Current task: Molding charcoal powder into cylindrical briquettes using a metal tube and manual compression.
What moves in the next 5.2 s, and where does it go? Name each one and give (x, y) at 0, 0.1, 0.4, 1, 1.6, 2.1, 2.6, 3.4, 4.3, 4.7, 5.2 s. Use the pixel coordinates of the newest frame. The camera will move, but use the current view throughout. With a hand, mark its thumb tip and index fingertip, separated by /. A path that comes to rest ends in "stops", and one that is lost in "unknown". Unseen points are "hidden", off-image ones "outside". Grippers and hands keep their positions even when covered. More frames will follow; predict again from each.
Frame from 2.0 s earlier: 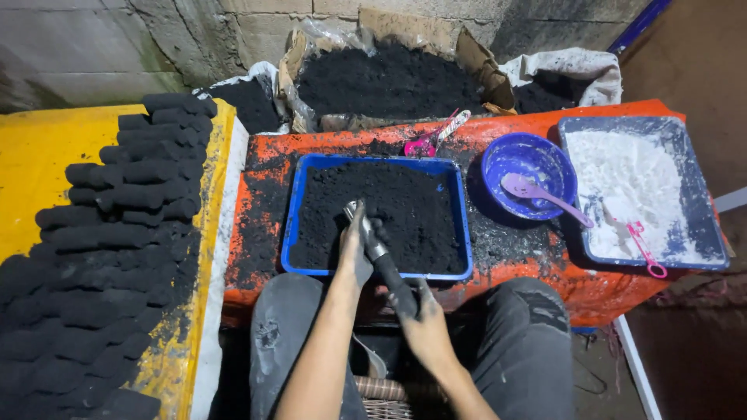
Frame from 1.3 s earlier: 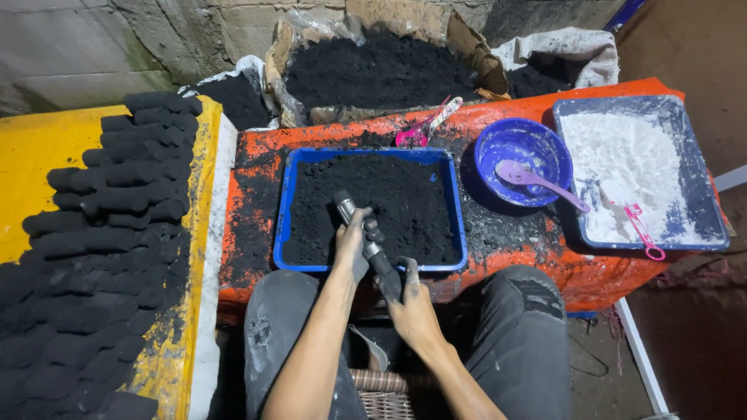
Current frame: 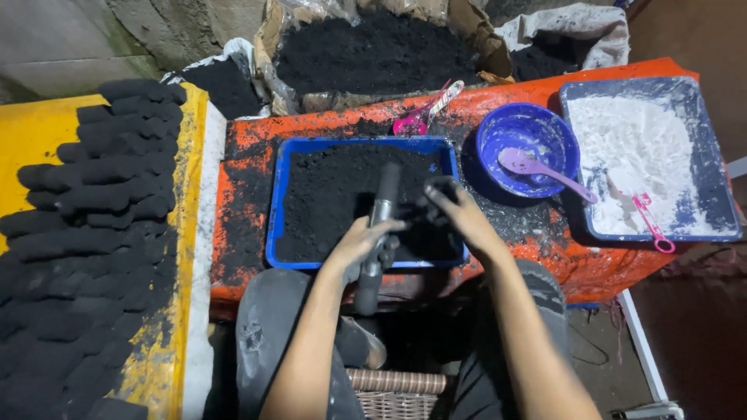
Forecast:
metal tube mold: (378, 233) (384, 232) (391, 240) (391, 248) (372, 218) (374, 183) stops
black plunger rod: (366, 294) (366, 296) (356, 301) (355, 303) (374, 273) hidden hidden hidden hidden hidden hidden
cylindrical charcoal briquette: (389, 181) (400, 184) (417, 198) (421, 203) (425, 194) (420, 194) (399, 194) (380, 219) (379, 225) (379, 224) (393, 194)
left hand: (407, 222)/(399, 231) (410, 227)/(401, 235) (419, 238)/(405, 246) (417, 250)/(404, 255) (388, 202)/(358, 199) (405, 217)/(383, 175) (369, 184)/(373, 169) (345, 181)/(366, 161) (349, 179)/(374, 170) (348, 180)/(373, 171) (383, 194)/(384, 187)
right hand: (422, 189)/(422, 188) (422, 179)/(419, 178) (397, 196)/(418, 179) (396, 219)/(416, 187) (432, 176)/(434, 177) (408, 191)/(412, 183) (406, 190)/(406, 185) (367, 230)/(363, 211) (366, 237)/(361, 221) (365, 231)/(361, 221) (397, 188)/(393, 181)

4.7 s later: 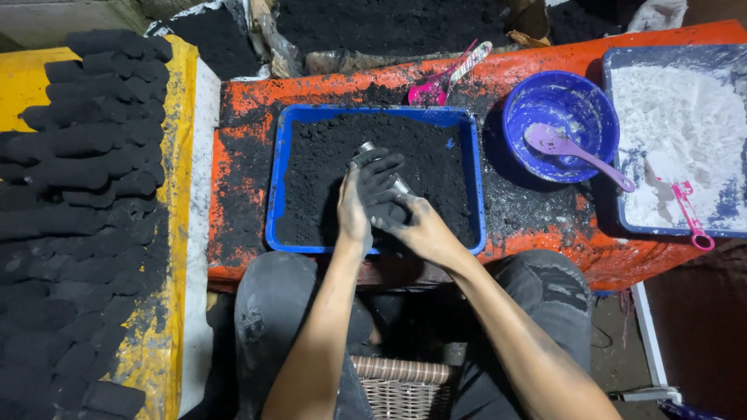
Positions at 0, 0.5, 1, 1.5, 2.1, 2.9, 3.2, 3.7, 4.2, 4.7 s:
metal tube mold: (385, 169) (385, 169) (385, 169) (385, 169) (385, 169) (385, 169) (386, 172) (361, 168) (416, 160) (392, 177)
black plunger rod: hidden hidden (412, 209) (412, 209) (412, 209) (404, 198) (410, 210) (406, 187) (499, 151) (482, 154)
cylindrical charcoal briquette: (389, 212) (405, 178) hidden hidden hidden hidden hidden hidden hidden hidden
left hand: (355, 161)/(384, 150) (394, 178)/(396, 169) (365, 156)/(356, 168) (369, 168)/(365, 174) (353, 174)/(349, 165) (361, 167)/(350, 158) (372, 174)/(352, 156) (338, 136)/(317, 152) (396, 182)/(384, 136) (379, 202)/(383, 164)
right hand: (374, 221)/(369, 209) (411, 172)/(406, 163) (408, 175)/(421, 154) (411, 165)/(419, 149) (423, 167)/(420, 152) (400, 192)/(396, 199) (413, 224)/(411, 180) (403, 194)/(418, 168) (536, 126)/(539, 126) (525, 116)/(526, 124)

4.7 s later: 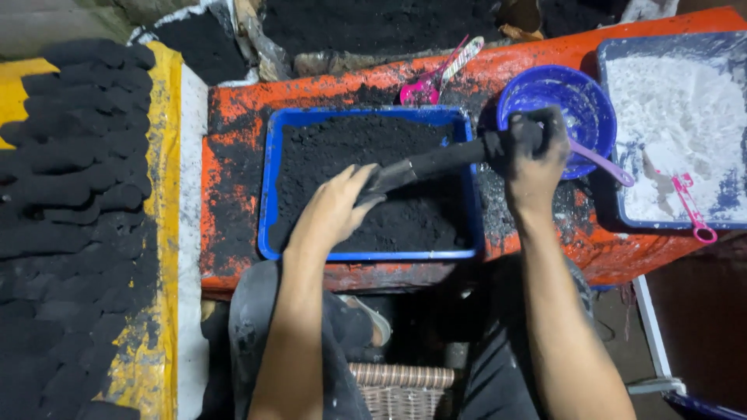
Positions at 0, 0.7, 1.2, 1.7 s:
metal tube mold: (384, 181) (374, 192) (324, 139) (293, 131)
black plunger rod: (476, 152) (465, 154) (426, 147) (438, 144)
left hand: (372, 205)/(375, 165) (367, 204)/(370, 187) (331, 157)/(313, 130) (301, 141)/(288, 126)
right hand: (520, 112)/(520, 120) (515, 110)/(505, 122) (442, 153)/(461, 114) (343, 223)/(332, 184)

